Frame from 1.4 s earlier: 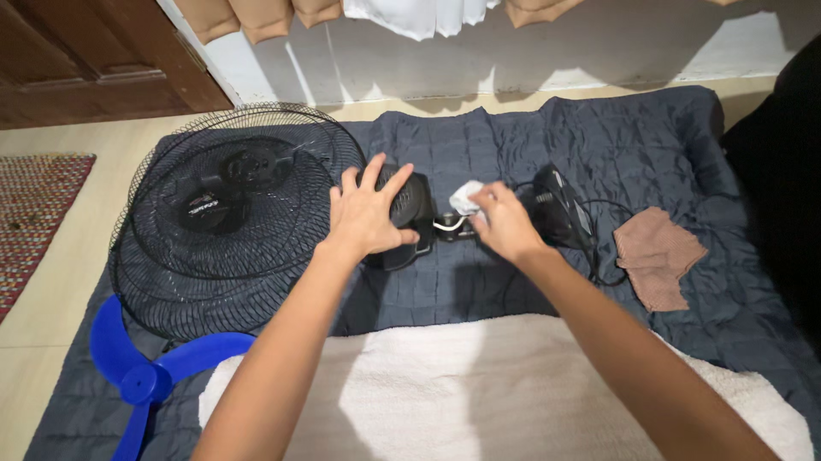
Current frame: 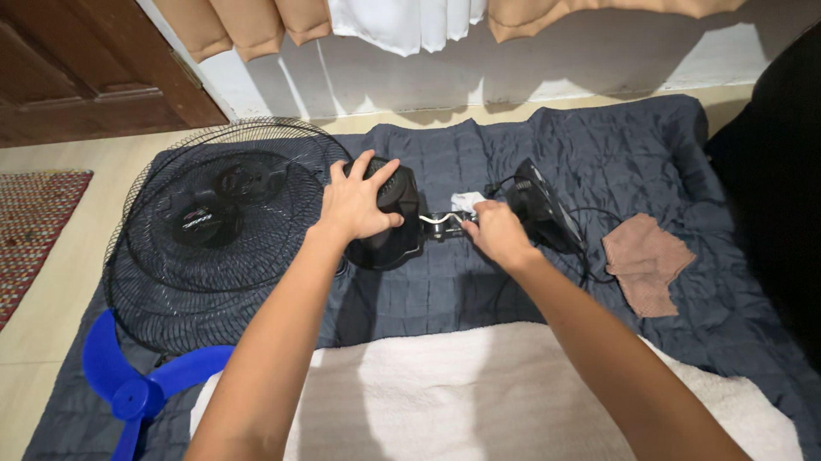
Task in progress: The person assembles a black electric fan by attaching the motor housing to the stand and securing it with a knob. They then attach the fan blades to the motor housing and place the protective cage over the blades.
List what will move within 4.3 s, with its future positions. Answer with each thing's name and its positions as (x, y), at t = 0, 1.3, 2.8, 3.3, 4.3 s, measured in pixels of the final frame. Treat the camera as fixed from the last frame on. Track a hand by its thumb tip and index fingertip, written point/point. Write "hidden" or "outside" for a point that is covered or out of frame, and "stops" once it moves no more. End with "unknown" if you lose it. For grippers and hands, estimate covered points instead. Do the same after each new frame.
black fan body with motor and base: (452, 225) (457, 181) (446, 198) (439, 200) (437, 203)
white wipe: (467, 202) (480, 185) (469, 201) (468, 214) (461, 215)
left hand: (398, 225)/(396, 162) (425, 213)/(432, 186) (429, 215)/(427, 186) (424, 221)/(414, 191) (427, 221)/(417, 191)
right hand: (464, 224)/(476, 214) (489, 189)/(490, 190) (447, 186)/(454, 186) (441, 183)/(450, 182) (443, 180)/(438, 178)

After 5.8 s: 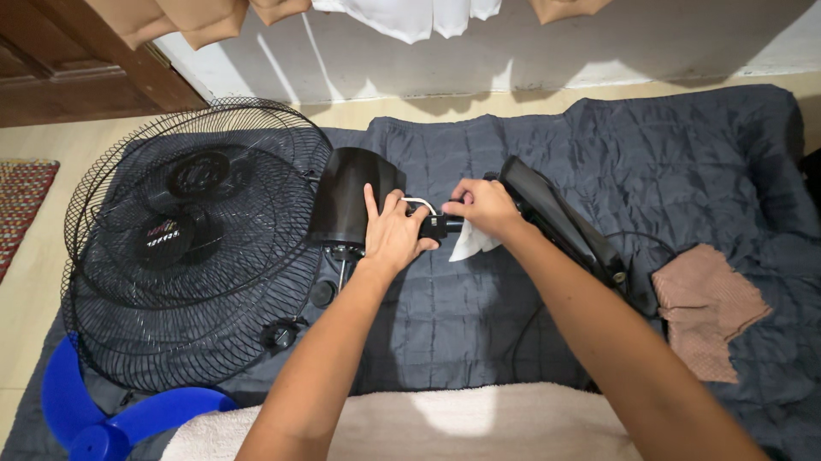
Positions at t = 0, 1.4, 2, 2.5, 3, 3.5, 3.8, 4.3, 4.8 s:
black fan body with motor and base: (449, 225) (458, 222) (466, 227) (464, 248) (466, 260) (469, 260) (466, 250) (459, 249) (464, 255)
white wipe: (471, 242) (551, 249) (550, 277) (550, 301) (542, 340) (601, 301) (598, 310) (573, 325) (503, 329)
left hand: (435, 249)/(426, 211) (433, 244)/(427, 209) (433, 250)/(432, 219) (438, 273)/(434, 237) (425, 271)/(426, 245) (423, 283)/(432, 243) (421, 269)/(423, 233) (419, 270)/(426, 236) (420, 263)/(430, 247)
right hand: (454, 212)/(462, 202) (484, 230)/(484, 215) (496, 239)/(489, 216) (496, 259)/(492, 241) (496, 273)/(495, 259) (534, 251)/(564, 228) (539, 243)/(571, 225) (544, 248)/(579, 238) (541, 302)/(542, 282)

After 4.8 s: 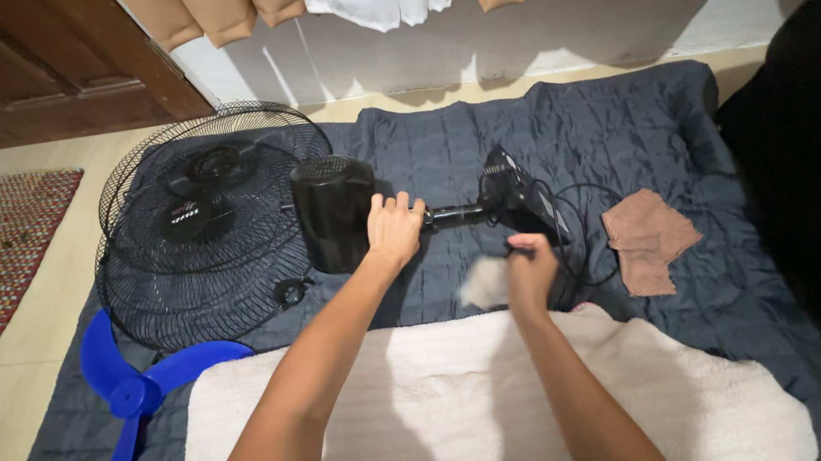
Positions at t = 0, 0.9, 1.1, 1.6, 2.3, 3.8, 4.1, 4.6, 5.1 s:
black fan body with motor and base: (446, 218) (432, 221) (430, 221) (429, 209) (430, 196) (434, 149) (426, 137) (415, 126) (396, 118)
white wipe: (485, 283) (450, 227) (446, 222) (441, 213) (440, 193) (436, 159) (412, 130) (419, 115) (414, 120)
left hand: (409, 227)/(416, 212) (409, 238)/(414, 210) (409, 238)/(414, 207) (408, 231)/(412, 198) (408, 229)/(410, 183) (441, 206)/(422, 164) (429, 179)/(411, 152) (415, 170)/(401, 150) (402, 167)/(392, 145)
right hand: (515, 256)/(514, 238) (469, 221)/(455, 204) (465, 216)/(452, 201) (450, 203)/(446, 196) (451, 192)/(452, 192) (450, 153)/(423, 142) (422, 136)/(402, 117) (419, 132)/(425, 129) (414, 114)/(419, 101)

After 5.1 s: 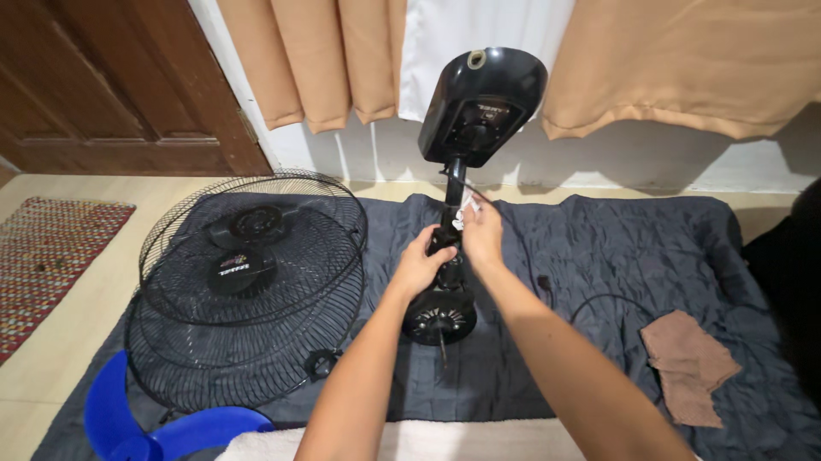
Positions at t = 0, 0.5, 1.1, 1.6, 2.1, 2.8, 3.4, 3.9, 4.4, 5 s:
black fan body with motor and base: (452, 207) (443, 207) (452, 205) (451, 209) (456, 207) (463, 219) (478, 226) (491, 237) (496, 240) (505, 254)
white wipe: (466, 211) (454, 203) (451, 209) (465, 206) (455, 198) (473, 210) (460, 213) (497, 206) hidden hidden
left hand: (452, 251)/(444, 230) (451, 244)/(436, 223) (456, 243)/(442, 221) (458, 243)/(444, 223) (462, 245)/(445, 221) (467, 252)/(456, 230) (478, 259)/(462, 229) (483, 267)/(472, 238) (487, 270)/(477, 241) (476, 277)/(471, 248)
right hand: (467, 206)/(472, 196) (449, 204)/(460, 199) (460, 216)/(457, 201) (464, 202)/(469, 201) (452, 206)/(457, 200) (477, 204)/(466, 196) (479, 233)/(462, 213) (502, 227)/(499, 221) (514, 236)/(504, 222) (510, 242)/(507, 239)

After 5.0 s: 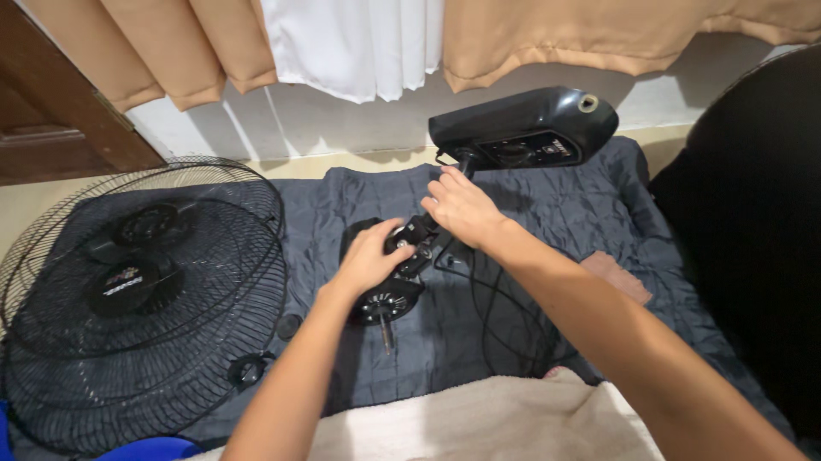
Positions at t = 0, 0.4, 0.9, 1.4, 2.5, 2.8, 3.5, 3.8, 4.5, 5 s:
black fan body with motor and base: (436, 223) (451, 221) (458, 242) (420, 253) (423, 258) (422, 257) (420, 260) (415, 260) (416, 262) (409, 263)
white wipe: hidden hidden hidden hidden (437, 251) (444, 258) (431, 252) (416, 250) stops
left hand: (410, 251)/(401, 222) (379, 318)/(351, 257) (361, 303)/(332, 264) (318, 307)/(294, 262) (374, 288)/(384, 263) stops
right hand: (439, 210)/(436, 207) (466, 224)/(450, 206) (466, 250)/(461, 230) (427, 263)/(421, 242) (438, 251)/(430, 246) (455, 263)/(437, 248) (434, 253)/(423, 246) (414, 249)/(412, 243) (421, 258)/(417, 254) (406, 259)/(410, 253)

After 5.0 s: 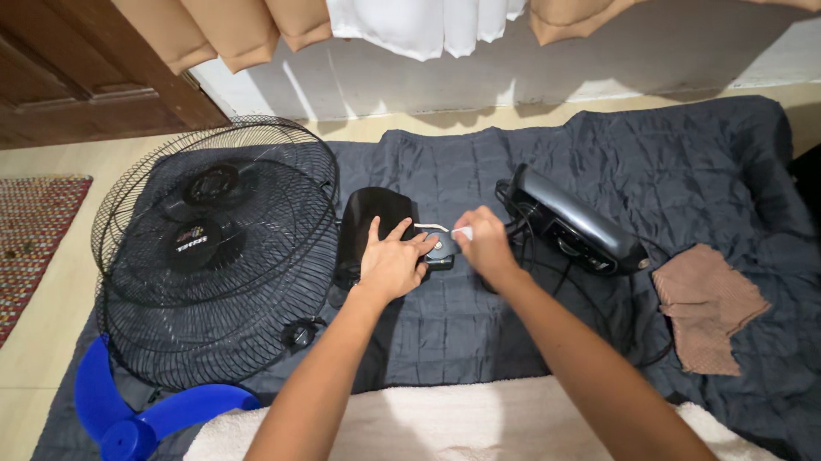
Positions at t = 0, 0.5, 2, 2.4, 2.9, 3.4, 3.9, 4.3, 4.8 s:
black fan body with motor and base: (459, 239) (463, 239) (475, 236) (477, 238) (473, 233) (478, 230) (476, 239) (466, 226) (467, 227)
white wipe: (463, 233) (470, 240) (477, 310) stops
left hand: (422, 266)/(435, 238) (421, 266)/(434, 238) (447, 262)/(443, 226) (434, 282)/(445, 232) (424, 275)/(439, 222) (432, 233)/(442, 215) (434, 236)/(439, 227) (425, 220)/(433, 209) (426, 224)/(435, 214)
right hand: (456, 234)/(461, 229) (462, 242)/(468, 235) (508, 235)/(503, 219) (502, 244)/(503, 230) (500, 239)/(499, 223) (506, 236)/(509, 217) (506, 246)/(507, 225) (499, 234)/(498, 213) (498, 236)/(495, 217)

